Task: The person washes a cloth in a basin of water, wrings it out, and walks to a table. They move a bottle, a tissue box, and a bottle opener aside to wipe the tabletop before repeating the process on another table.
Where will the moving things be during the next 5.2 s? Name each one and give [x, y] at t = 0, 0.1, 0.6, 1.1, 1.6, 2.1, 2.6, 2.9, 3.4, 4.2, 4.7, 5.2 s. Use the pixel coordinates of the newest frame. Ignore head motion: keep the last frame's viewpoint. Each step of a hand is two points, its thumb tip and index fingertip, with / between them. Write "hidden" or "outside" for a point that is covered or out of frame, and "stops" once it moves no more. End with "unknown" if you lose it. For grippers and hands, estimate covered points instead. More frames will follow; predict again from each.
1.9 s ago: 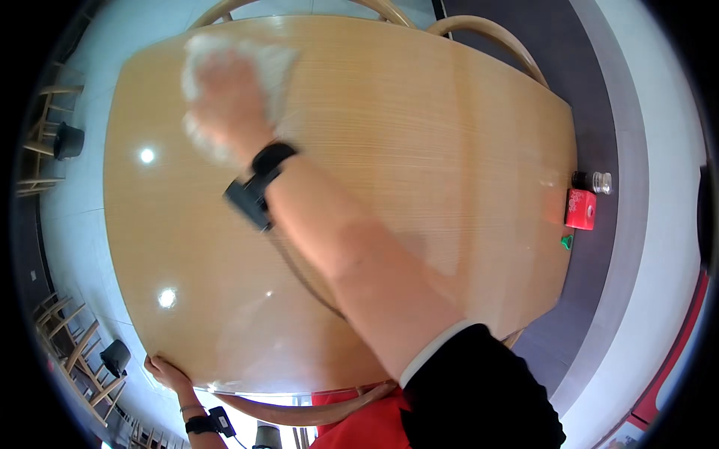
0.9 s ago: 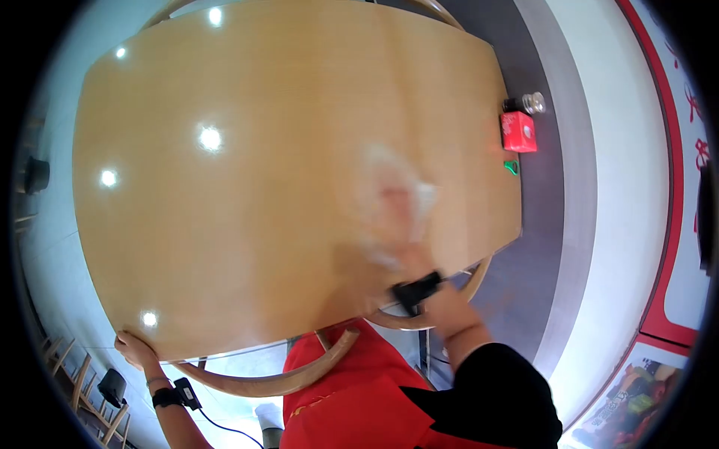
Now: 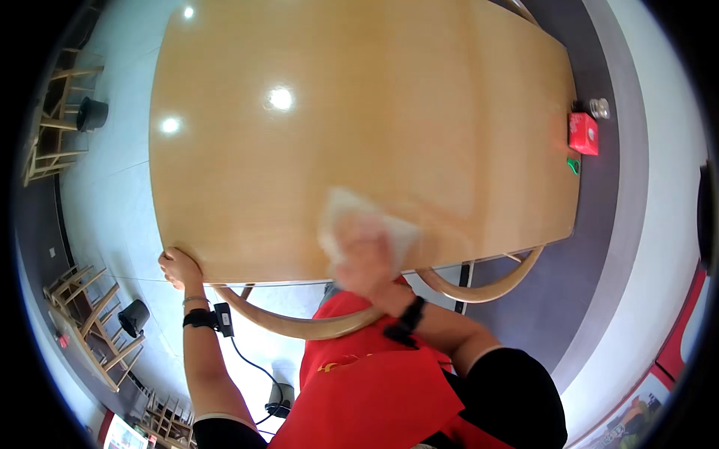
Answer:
white cleaning cloth: [365, 232] [293, 235] [394, 1] [181, 88] [231, 3] [238, 84] [205, 220] [291, 186] [214, 252] [162, 137] [169, 149] [192, 241]
left hand: [168, 245]/[167, 250] [167, 246]/[167, 249] [168, 248]/[168, 249] [168, 250]/[170, 252] [169, 246]/[169, 250] [168, 246]/[169, 250] [165, 241]/[168, 247] [172, 312]/[184, 297] [144, 342]/[149, 332] [49, 215]/[58, 211] [104, 67]/[114, 69] [198, 4]/[207, 15]
right hand: [351, 244]/[365, 215] [287, 267]/[269, 229] outside [167, 92]/[159, 85] [200, 3]/outside [234, 97]/[222, 84] [196, 236]/[176, 214] [278, 172]/[276, 163] [202, 253]/[201, 230] [148, 148]/[150, 121] [160, 154]/[167, 130] [192, 218]/[219, 236]

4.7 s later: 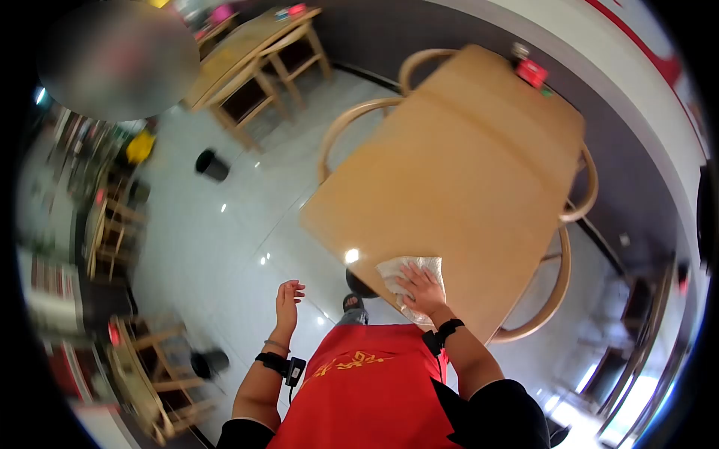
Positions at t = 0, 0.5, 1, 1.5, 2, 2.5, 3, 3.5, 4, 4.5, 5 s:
white cleaning cloth: [412, 284] [476, 309] [522, 160] [395, 119] [433, 163] [472, 250] [356, 229] [453, 334] [299, 224] [184, 149] [208, 86]
left hand: [288, 280]/[297, 279] [295, 208]/[307, 212] [278, 229]/[285, 234] [280, 222]/[286, 228] [281, 220]/[285, 227] [287, 215]/[294, 219] [256, 250]/[260, 250] [215, 301]/[213, 298] [179, 255]/[176, 254] [168, 158]/[185, 155] [206, 84]/[211, 83]
right hand: [406, 294]/[399, 277] [463, 301]/[487, 290] [515, 145]/[528, 144] [377, 122]/[379, 108] [416, 163]/[425, 149] [465, 229]/[487, 234] [342, 234]/[347, 212] [445, 325]/[465, 318] [284, 234]/[285, 213] [189, 140]/[187, 142] [228, 78]/[233, 83]

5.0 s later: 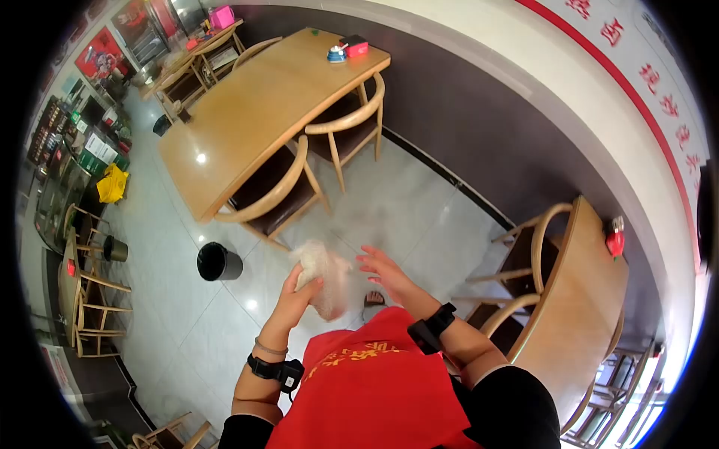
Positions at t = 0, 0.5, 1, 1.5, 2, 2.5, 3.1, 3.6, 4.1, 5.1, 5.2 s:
white cleaning cloth: [321, 276] [365, 97] [396, 58] [375, 31] [360, 27] [325, 46] [359, 45] [345, 44] [345, 43] [322, 34] [297, 35]
blue ceramic condiment jar with spoon: [336, 54] [336, 54] [336, 54] [336, 55] [288, 81] [238, 96] stops
red tissue box: [355, 46] [355, 46] [355, 46] [355, 46] [355, 47] [307, 66] [292, 85] [264, 98] stops
green bottle opener: [315, 33] [315, 33] [315, 33] [315, 33] [315, 33] [315, 33] [315, 33] [315, 33] [317, 29] [280, 78] [282, 78]
left hand: [319, 275]/[318, 255] [313, 129]/[317, 118] [333, 77]/[324, 73] [340, 46]/[323, 39] [296, 66]/[273, 65] [311, 66]/[298, 57] [285, 82]/[284, 91] [287, 58]/[277, 54] [318, 28]/[312, 30] [281, 73]/[276, 74] [281, 73]/[276, 75]
right hand: [365, 255]/[358, 248] [354, 97]/[357, 89] [389, 56]/[391, 57] [366, 31]/[365, 29] [349, 26]/[347, 28] [319, 46]/[316, 46] [358, 52]/[352, 45] [340, 49]/[335, 41] [338, 51]/[335, 41] [315, 33]/[315, 27] [293, 33]/[295, 29]

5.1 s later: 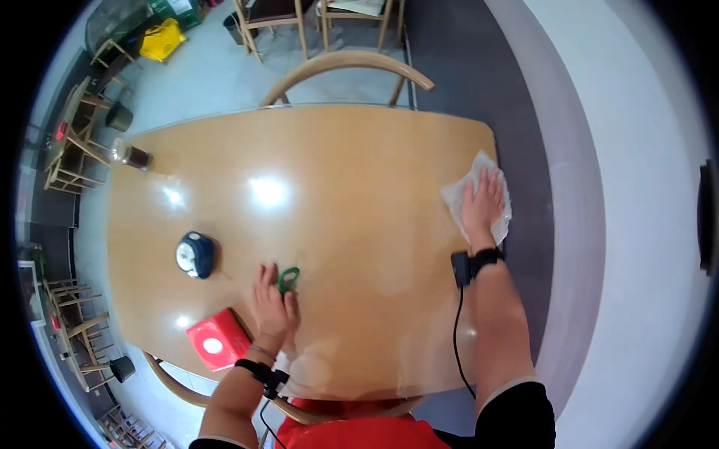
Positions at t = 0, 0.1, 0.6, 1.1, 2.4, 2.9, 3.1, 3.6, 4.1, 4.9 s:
white cleaning cloth: [477, 200] [440, 142] [308, 132] [463, 241] [461, 367] [378, 246] [339, 351] [428, 288] [399, 342] [419, 320]
green bottle opener: [286, 282] [287, 285] [277, 279] [277, 276] [284, 279] [278, 280] [275, 277] [281, 273] [203, 323] [178, 332]
left hand: [288, 290]/[279, 280] [287, 290]/[277, 280] [283, 289]/[274, 277] [284, 288]/[276, 271] [285, 287]/[278, 279] [281, 287]/[272, 273] [278, 287]/[270, 273] [280, 287]/[276, 275] [216, 325]/[212, 316] [207, 334]/[206, 326]
right hand: [469, 182]/[485, 166] [434, 130]/[451, 119] [272, 143]/[269, 124] [457, 224]/[467, 201] [444, 367]/[461, 349] [367, 229]/[372, 200] [325, 355]/[311, 333] [425, 266]/[444, 248] [366, 350]/[366, 331] [385, 320]/[390, 298]

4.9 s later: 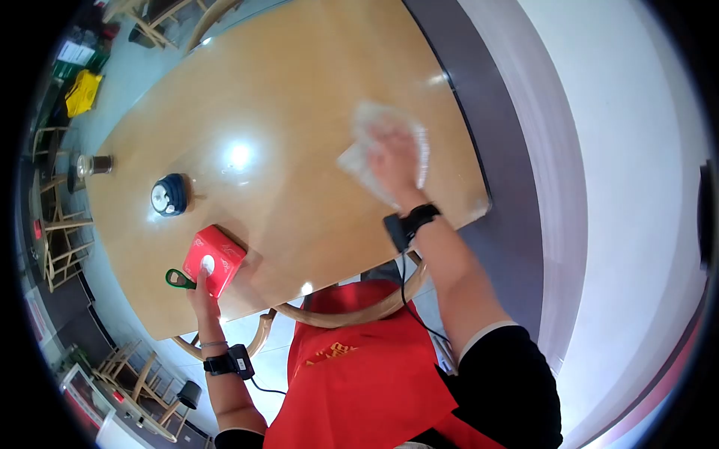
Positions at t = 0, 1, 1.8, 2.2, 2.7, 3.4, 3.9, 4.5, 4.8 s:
white cleaning cloth: [385, 152] [434, 221] [409, 211] [412, 209] [413, 208] [413, 207] [407, 209] [409, 209] [415, 208]
blue ceramic condiment jar with spoon: [170, 195] [170, 195] [170, 195] [174, 184] [319, 69] [428, 56] stops
red tissue box: [215, 259] [450, 97] stops
green bottle opener: [181, 280] [447, 138] [443, 153] stops
left hand: [204, 263]/[203, 259] [452, 145]/[442, 131] [271, 204]/[244, 193] [189, 192]/[153, 192] [335, 86]/[296, 58] [407, 62]/[417, 32] [172, 115]/[146, 105] [95, 162]/[82, 156] [101, 156]/[88, 146]
right hand: [352, 164]/[348, 140] [391, 216]/[409, 191] [397, 210]/[411, 182] stops

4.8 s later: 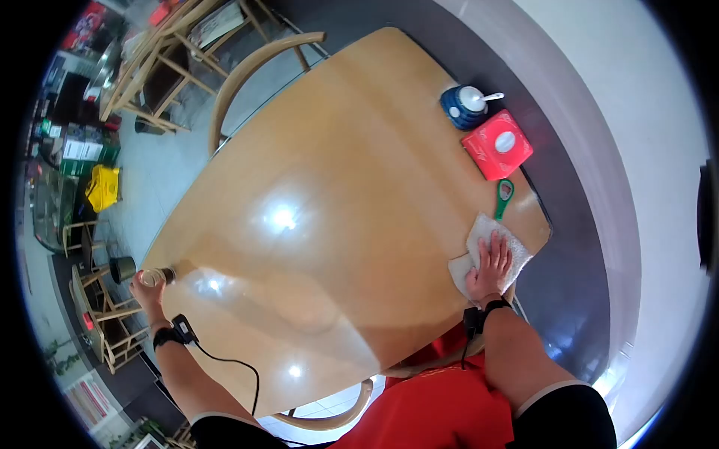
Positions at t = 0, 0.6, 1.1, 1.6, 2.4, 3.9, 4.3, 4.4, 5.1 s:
white cleaning cloth: [490, 258] [491, 260] [491, 260] [489, 260] [250, 263] [492, 284] [322, 377] [300, 383] [370, 203]
glass bottle of dark sauce: [158, 276] [439, 67] [452, 61] stops
left hand: [156, 274]/[138, 267] [445, 67]/[441, 43] [469, 78]/[477, 46] [256, 370]/[243, 371] [269, 402]/[279, 403] [273, 402]/[282, 405] [275, 400]/[282, 404] [274, 398]/[280, 401] [229, 399]/[237, 401]
right hand: [474, 267]/[482, 236] [473, 269]/[481, 237] [473, 270]/[481, 239] [471, 267]/[480, 237] [234, 275]/[222, 258] [474, 274]/[491, 260] [314, 390]/[299, 378] [303, 396]/[285, 387] [342, 194]/[356, 167]

